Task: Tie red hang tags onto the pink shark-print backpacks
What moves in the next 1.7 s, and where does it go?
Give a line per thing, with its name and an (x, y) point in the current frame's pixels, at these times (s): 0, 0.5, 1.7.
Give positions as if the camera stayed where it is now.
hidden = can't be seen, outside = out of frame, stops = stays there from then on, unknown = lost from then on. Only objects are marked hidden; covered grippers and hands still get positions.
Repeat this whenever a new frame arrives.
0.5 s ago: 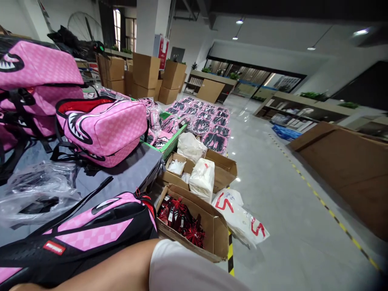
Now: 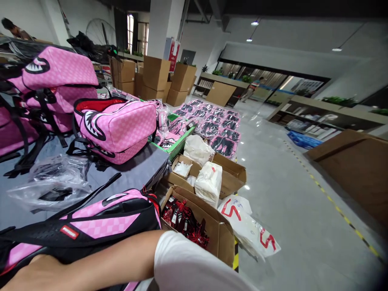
pink and black shark-print backpack: hidden (91, 247) (82, 246)
green thread snips: hidden (25, 281) outside

